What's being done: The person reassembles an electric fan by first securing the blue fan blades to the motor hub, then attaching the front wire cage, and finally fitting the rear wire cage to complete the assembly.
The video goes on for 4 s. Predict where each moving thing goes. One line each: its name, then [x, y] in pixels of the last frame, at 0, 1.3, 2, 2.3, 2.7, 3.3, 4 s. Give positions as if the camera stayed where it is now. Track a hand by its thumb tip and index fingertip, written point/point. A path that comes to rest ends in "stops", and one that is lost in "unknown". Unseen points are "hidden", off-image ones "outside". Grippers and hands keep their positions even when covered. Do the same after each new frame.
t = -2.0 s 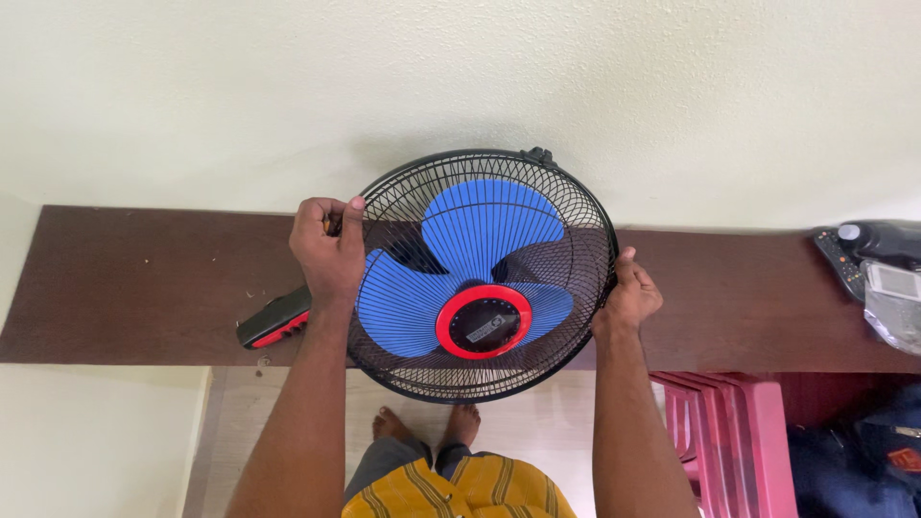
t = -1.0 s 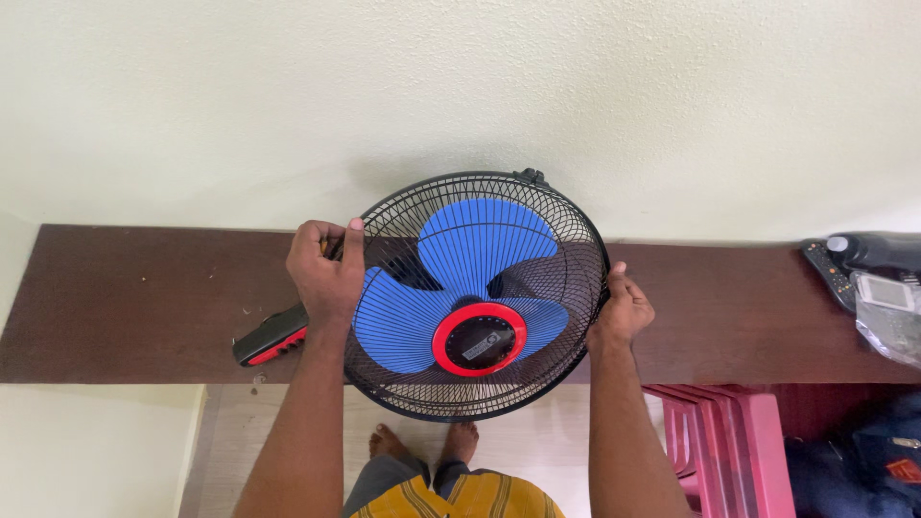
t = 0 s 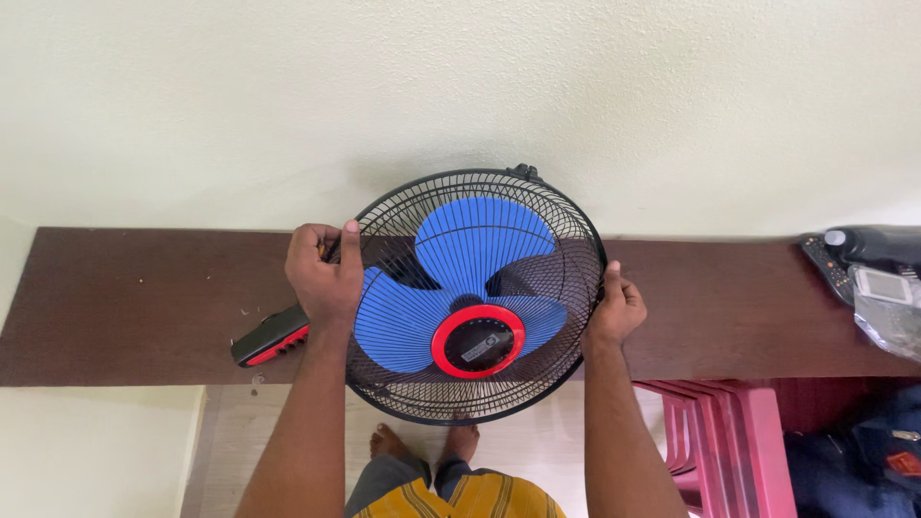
black plastic fan cage rim ring: [469, 296] [469, 311] [469, 298] [468, 296] [469, 294] [470, 297] [467, 269]
left hand: [354, 224]/[337, 242] [395, 244]/[361, 238] [413, 232]/[362, 244] [413, 208]/[359, 218] [401, 218]/[346, 226] [392, 222]/[346, 229] [373, 225]/[329, 236]
right hand: [616, 265]/[602, 282] [622, 276]/[601, 303] [621, 264]/[605, 280] [620, 261]/[595, 279] [620, 262]/[591, 275] [621, 260]/[585, 280] [625, 226]/[609, 271]

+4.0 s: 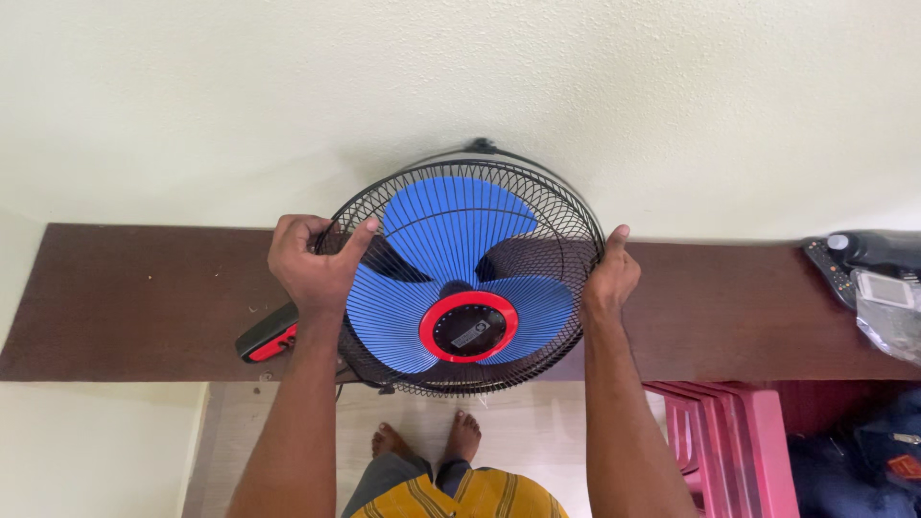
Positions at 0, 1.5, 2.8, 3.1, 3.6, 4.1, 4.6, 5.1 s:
black wire front fan cage with red-ringed hub: [468, 288] [462, 282] [459, 279] [443, 281] stops
black plastic fan cage rim ring: [468, 268] [463, 276] [458, 275] [442, 274] stops
left hand: [374, 223]/[331, 234] [368, 274]/[309, 255] [347, 280]/[316, 258] [323, 283]/[303, 294] [312, 292]/[303, 292] [315, 296]/[306, 288] [317, 290]/[298, 288] [315, 288]/[304, 296]
right hand: [627, 226]/[611, 271] [615, 229]/[588, 261] [619, 237]/[589, 260] [602, 236]/[574, 260] stops

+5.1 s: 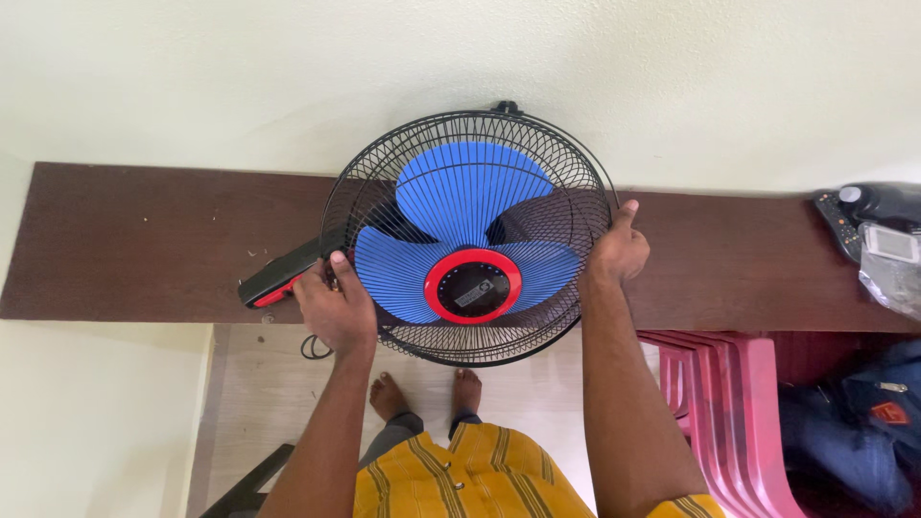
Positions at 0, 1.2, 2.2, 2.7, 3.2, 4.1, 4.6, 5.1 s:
left hand: [339, 253]/[326, 260] [336, 252]/[315, 247] [321, 255]/[318, 254] [319, 248]/[319, 254] [325, 250]/[341, 244] [324, 253]/[326, 223] stops

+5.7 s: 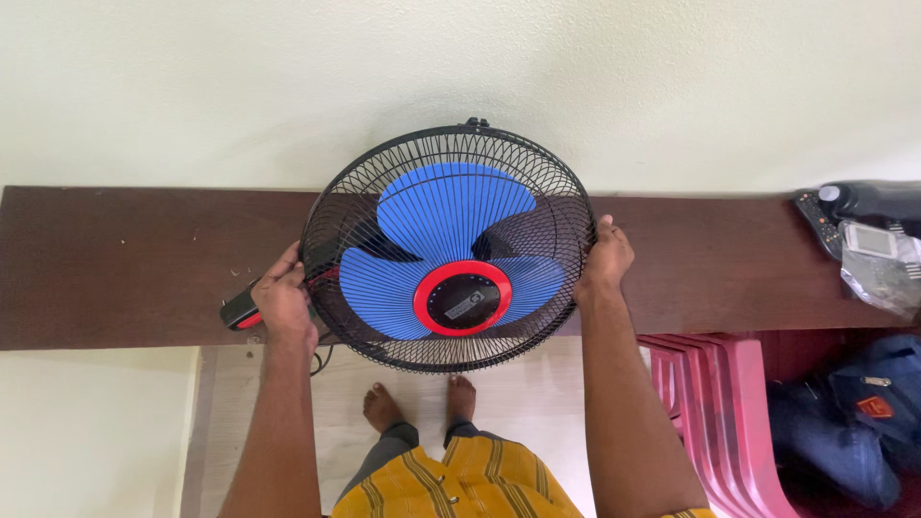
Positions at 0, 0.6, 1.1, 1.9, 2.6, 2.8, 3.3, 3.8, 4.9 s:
left hand: [301, 268]/[302, 243] [296, 249]/[296, 240] [293, 248]/[300, 243] [330, 232]/[295, 249] stops
right hand: [609, 215]/[590, 223] [603, 226]/[590, 221] [603, 221]/[588, 218] [602, 245]/[590, 230] [589, 284]/[582, 267] [581, 290]/[577, 271] [563, 322]/[562, 287] [560, 322]/[556, 306] [568, 316]/[559, 299]

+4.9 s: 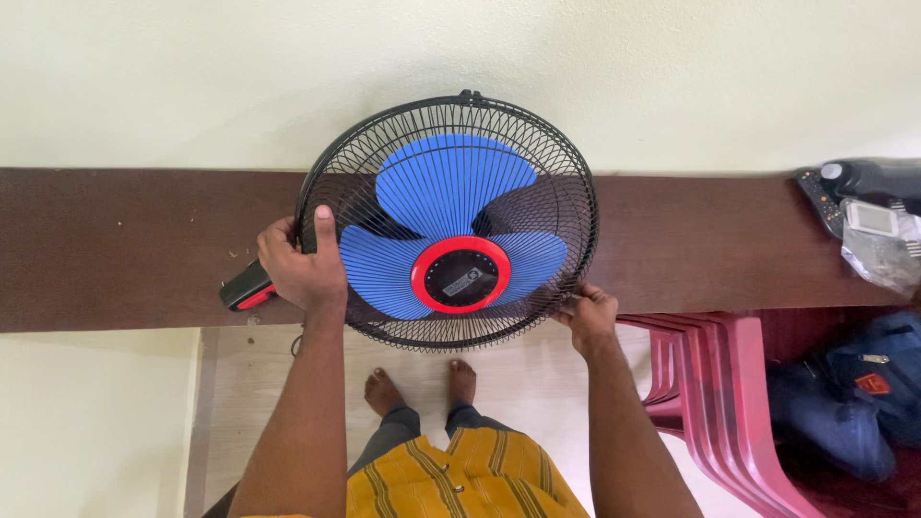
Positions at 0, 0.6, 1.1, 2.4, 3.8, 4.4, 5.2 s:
left hand: [327, 209]/[301, 225] [327, 204]/[296, 216] [337, 191]/[301, 202] [326, 177]/[321, 185] [319, 181]/[316, 185] [321, 185]/[320, 188] [336, 323]/[335, 309]
right hand: [569, 300]/[560, 283] [579, 281]/[575, 268] [615, 233]/[581, 235] [613, 219]/[592, 218] [569, 283]/[530, 272] [585, 294]/[544, 276] [584, 290]/[539, 277]

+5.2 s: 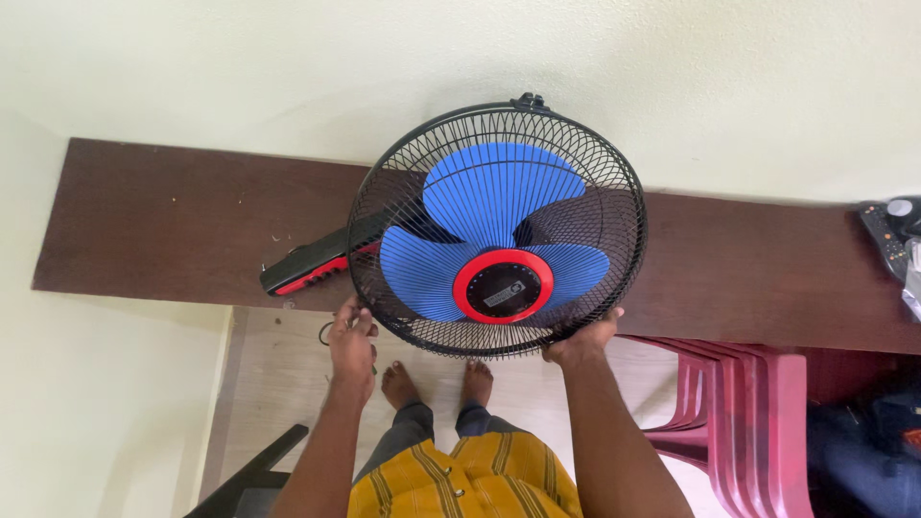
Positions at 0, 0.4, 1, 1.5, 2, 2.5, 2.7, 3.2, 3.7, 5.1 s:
left hand: [366, 315]/[366, 300] [369, 312]/[363, 298] [372, 314]/[362, 292] [368, 303]/[372, 294] [349, 302]/[382, 308] [345, 296]/[374, 297] [344, 294]/[367, 289] [352, 287]/[353, 287] [362, 281]/[354, 276] [390, 279]/[350, 252]
right hand: [621, 307]/[574, 288] [621, 308]/[575, 299] [618, 305]/[571, 292] [606, 304]/[569, 287] [598, 303]/[574, 281] [592, 306]/[575, 286] [591, 312]/[577, 294] [598, 310]/[580, 288] [595, 300]/[579, 279] [640, 275]/[618, 263]

